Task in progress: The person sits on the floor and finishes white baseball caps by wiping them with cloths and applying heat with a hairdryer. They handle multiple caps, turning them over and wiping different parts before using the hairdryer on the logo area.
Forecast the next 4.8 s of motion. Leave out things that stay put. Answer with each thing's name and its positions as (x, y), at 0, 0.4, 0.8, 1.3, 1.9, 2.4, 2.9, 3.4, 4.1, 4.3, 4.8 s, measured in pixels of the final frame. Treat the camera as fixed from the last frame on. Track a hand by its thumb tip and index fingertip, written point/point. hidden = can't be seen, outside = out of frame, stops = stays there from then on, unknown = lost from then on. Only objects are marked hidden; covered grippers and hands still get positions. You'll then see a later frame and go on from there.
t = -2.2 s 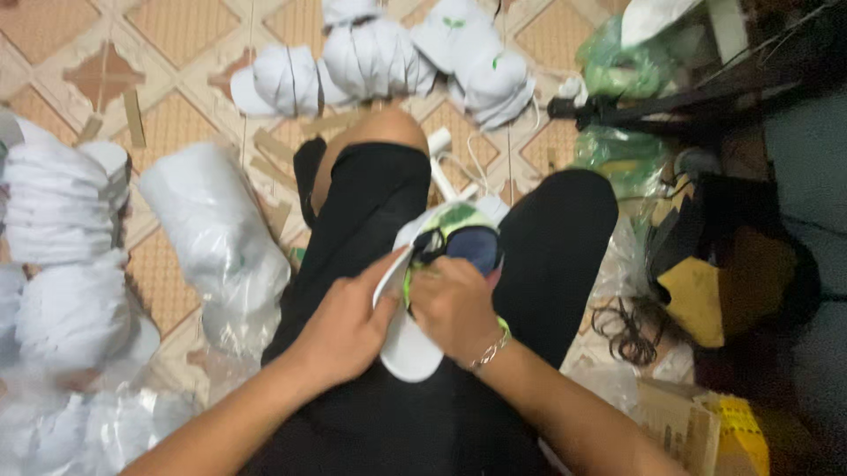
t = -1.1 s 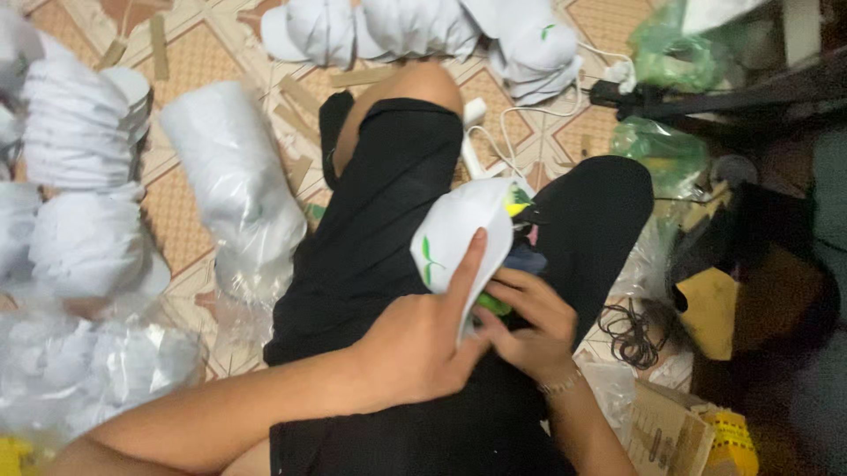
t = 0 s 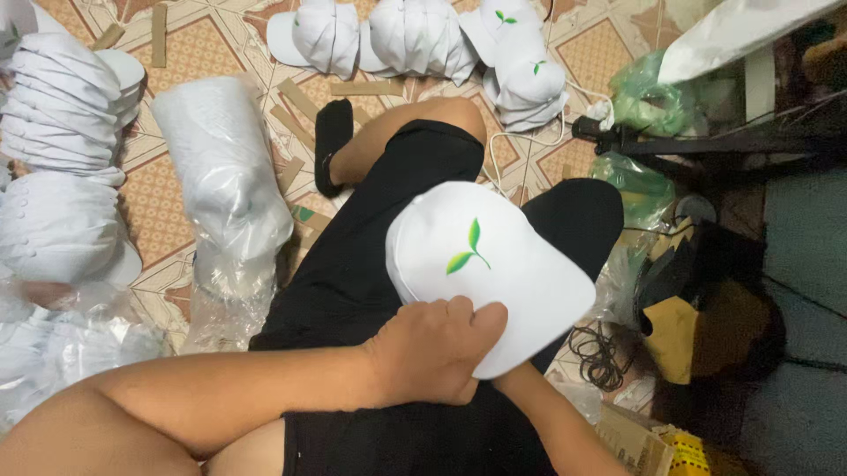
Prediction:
white baseball cap with green sprout logo: (483, 271) (473, 263) (453, 282) (462, 316) (544, 242) (451, 233) (443, 205) (425, 21) (407, 21) (407, 25) (433, 36)
bundle of watermelon-print, green and navy cloths: hidden hidden hidden hidden hidden (479, 238) (487, 210) (469, 21) (432, 3) (424, 5) (458, 14)
tan and brown patterned cloth: hidden hidden hidden hidden hidden (421, 190) (421, 190) (421, 190) (421, 190) (415, 181) (487, 160)
left hand: (463, 359)/(468, 329) (461, 354)/(472, 321) (400, 308)/(398, 310) (429, 306)/(413, 225) (484, 299)/(491, 235) (437, 213)/(431, 219) (427, 187)/(428, 189) outside (399, 28)/(379, 15) (397, 35)/(376, 20) (416, 47)/(403, 19)
right hand: (448, 326)/(441, 312) (439, 305)/(424, 290) (513, 311)/(553, 283) (498, 327)/(529, 272) (573, 270)/(616, 212) (482, 248)/(500, 219) (467, 246)/(468, 227) (541, 175)/(544, 167) (418, 214)/(416, 207) (413, 201)/(421, 183) (547, 158)/(549, 141)

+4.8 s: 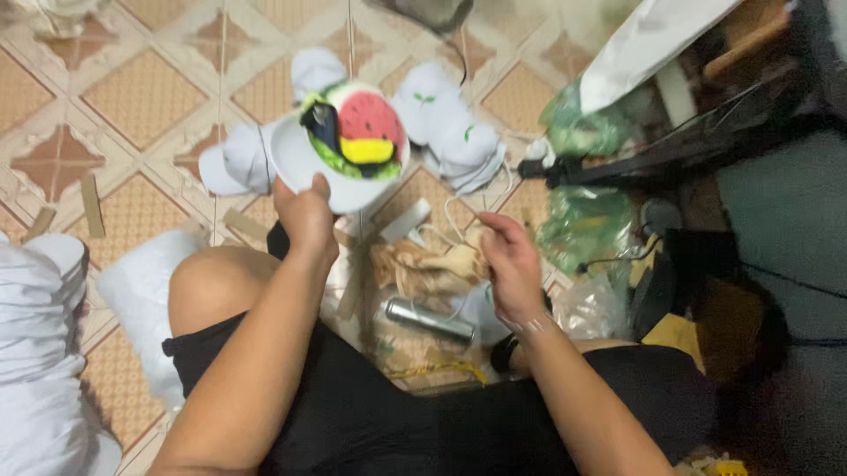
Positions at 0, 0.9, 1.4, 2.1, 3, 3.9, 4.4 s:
white baseball cap with green sprout logo: (337, 156) (393, 379) (399, 382) (401, 369) (410, 398) (418, 379) (444, 364)
bundle of watermelon-print, green and navy cloths: (355, 130) (466, 372) (470, 368) (460, 365) (474, 372) (478, 374) (506, 363)
tan and brown patterned cloth: (426, 264) (442, 399) (434, 390) (430, 400) (445, 419) (439, 390) (487, 390)
left hand: (323, 174)/(303, 150) (387, 432)/(381, 386) (385, 447)/(391, 375) (391, 431)/(391, 387) (388, 417)/(398, 382) (404, 452)/(410, 399) (422, 457)/(433, 367)
right hand: (484, 239)/(480, 220) (449, 449)/(437, 415) (419, 428)/(403, 424) (436, 443)/(425, 435) (420, 415)/(417, 393) (423, 436)/(419, 431) (433, 428)/(439, 422)

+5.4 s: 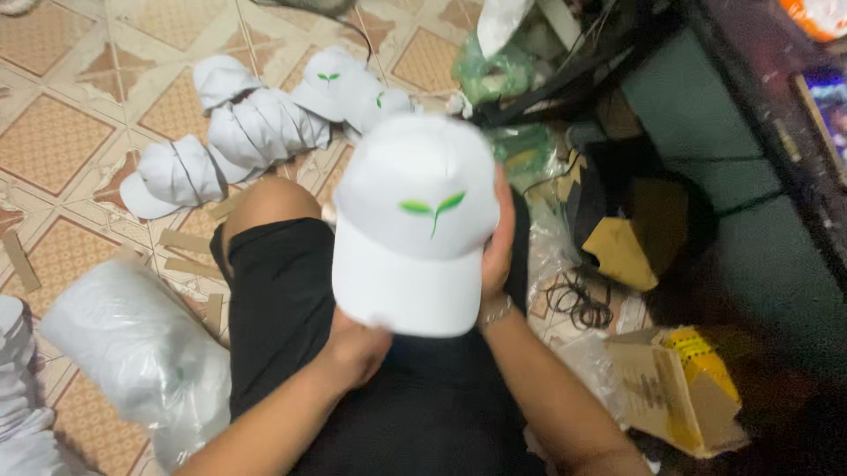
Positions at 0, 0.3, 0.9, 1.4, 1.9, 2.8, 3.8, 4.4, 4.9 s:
white baseball cap with green sprout logo: (414, 222) (381, 135) (246, 121) (260, 103) (312, 107) (309, 149) (293, 146) (305, 150) (303, 153)
white handheld dryer: hidden hidden (348, 220) (354, 218) (496, 141) (455, 158) (422, 179) (441, 162) (438, 171)
left hand: (401, 328)/(396, 252) (338, 188)/(351, 148) (236, 157)/(229, 134) (245, 140)/(247, 114) (257, 157)/(279, 115) (231, 181)/(270, 151) (209, 179)/(259, 146) (216, 183)/(270, 152) (222, 181)/(273, 150)
right hand: (489, 215)/(497, 167) (403, 210)/(475, 139) (356, 258)/(367, 235) (355, 242)/(375, 218) (468, 168)/(469, 177) (423, 188)/(424, 197) (409, 200)/(412, 191) (416, 198)/(418, 194) (424, 195)/(426, 195)

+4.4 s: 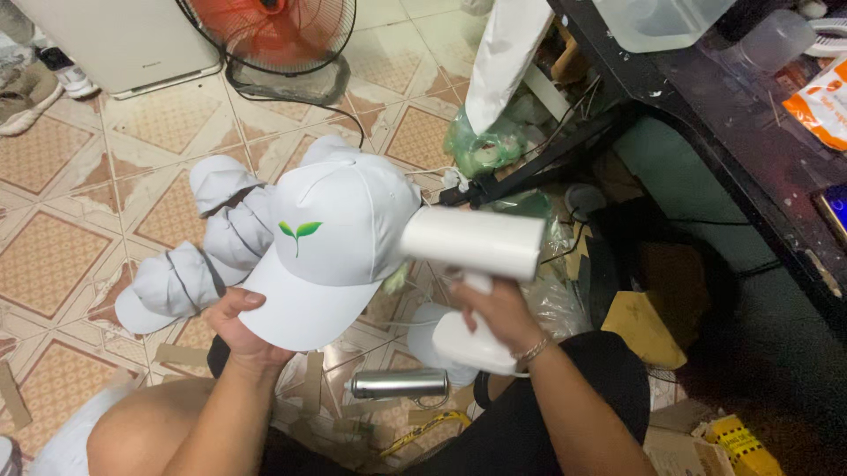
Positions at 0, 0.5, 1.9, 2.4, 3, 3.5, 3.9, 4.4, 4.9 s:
white baseball cap with green sprout logo: (333, 249) (331, 252) (351, 253) (348, 245) (350, 242) (354, 249) (355, 245) (376, 244) (371, 252)
tan and brown patterned cloth: hidden hidden hidden (284, 263) (290, 265) (291, 262) (294, 259) (326, 225) (325, 236)
white handheld dryer: (472, 254) (470, 264) (445, 281) (452, 260) (444, 274) (468, 249) (457, 260) (458, 256) (448, 262)
left hand: (249, 296)/(298, 252) (254, 294)/(301, 250) (326, 299)/(339, 289) (354, 301)/(355, 266) (364, 302)/(367, 268) (362, 302)/(363, 274) (365, 299)/(363, 276) (367, 300)/(368, 252) (367, 313)/(377, 266)
right hand: (449, 291)/(448, 283) (456, 286)/(457, 284) (441, 301)/(448, 291) (433, 294)/(440, 305) (432, 296)/(429, 286) (445, 291)/(445, 283) (441, 301)/(437, 290) (449, 289)/(448, 282) (443, 294)/(440, 284)

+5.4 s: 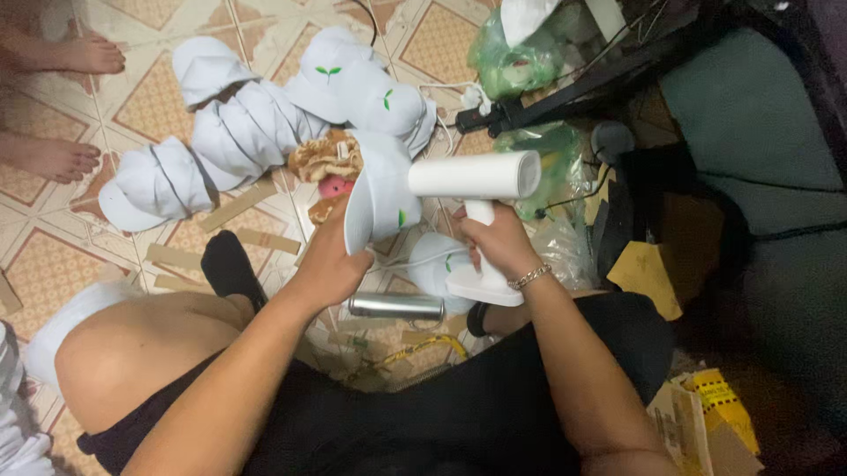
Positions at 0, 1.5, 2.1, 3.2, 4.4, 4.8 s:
white baseball cap with green sprout logo: (381, 188) (362, 180) (361, 180) (369, 210) (396, 212) (398, 219)
bundle of watermelon-print, green and navy cloths: (335, 186) (322, 175) hidden (329, 206) (354, 190) (357, 195)
tan and brown patterned cloth: (327, 161) (310, 148) (313, 147) (323, 179) (355, 175) (361, 178)
white handheld dryer: (475, 186) (467, 203) (466, 204) (444, 216) (478, 178) (480, 183)
left hand: (365, 258)/(375, 201) (343, 260)/(352, 204) (339, 258)/(351, 195) (361, 267)/(374, 221) (355, 279)/(380, 223) (352, 283)/(382, 228)
right hand: (451, 234)/(449, 228) (463, 241)/(461, 228) (464, 241)/(458, 231) (446, 238)/(454, 210) (463, 232)/(466, 227) (473, 228)/(466, 221)

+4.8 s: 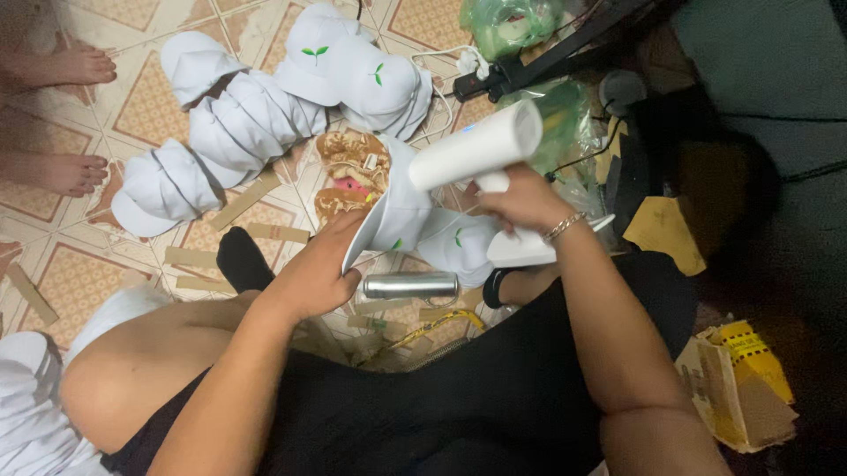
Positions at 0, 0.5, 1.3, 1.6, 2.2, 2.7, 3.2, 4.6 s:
white baseball cap with green sprout logo: (394, 205) (396, 243) (395, 229) (385, 218) (375, 207) (334, 182) (335, 196) (334, 170)
bundle of watermelon-print, green and navy cloths: (348, 185) (358, 209) (355, 200) (350, 201) hidden hidden hidden hidden
tan and brown patterned cloth: (351, 167) (365, 193) (366, 186) (357, 178) (345, 155) hidden hidden hidden
white handheld dryer: (479, 156) (466, 180) (485, 164) (486, 160) (494, 146) (479, 168) (493, 175) (470, 199)
left hand: (353, 276)/(378, 216) (352, 286)/(386, 228) (346, 287)/(373, 231) (338, 286)/(367, 222) (321, 265)/(332, 219) (278, 232)/(307, 181) (258, 239)/(301, 184) (262, 233)/(301, 174)
right hand: (476, 206)/(469, 199) (478, 217)/(468, 205) (495, 218)/(484, 201) (491, 215)/(482, 202) (496, 200)/(489, 187) (476, 211)/(477, 214) (482, 202)/(482, 202) (468, 226)/(472, 231)

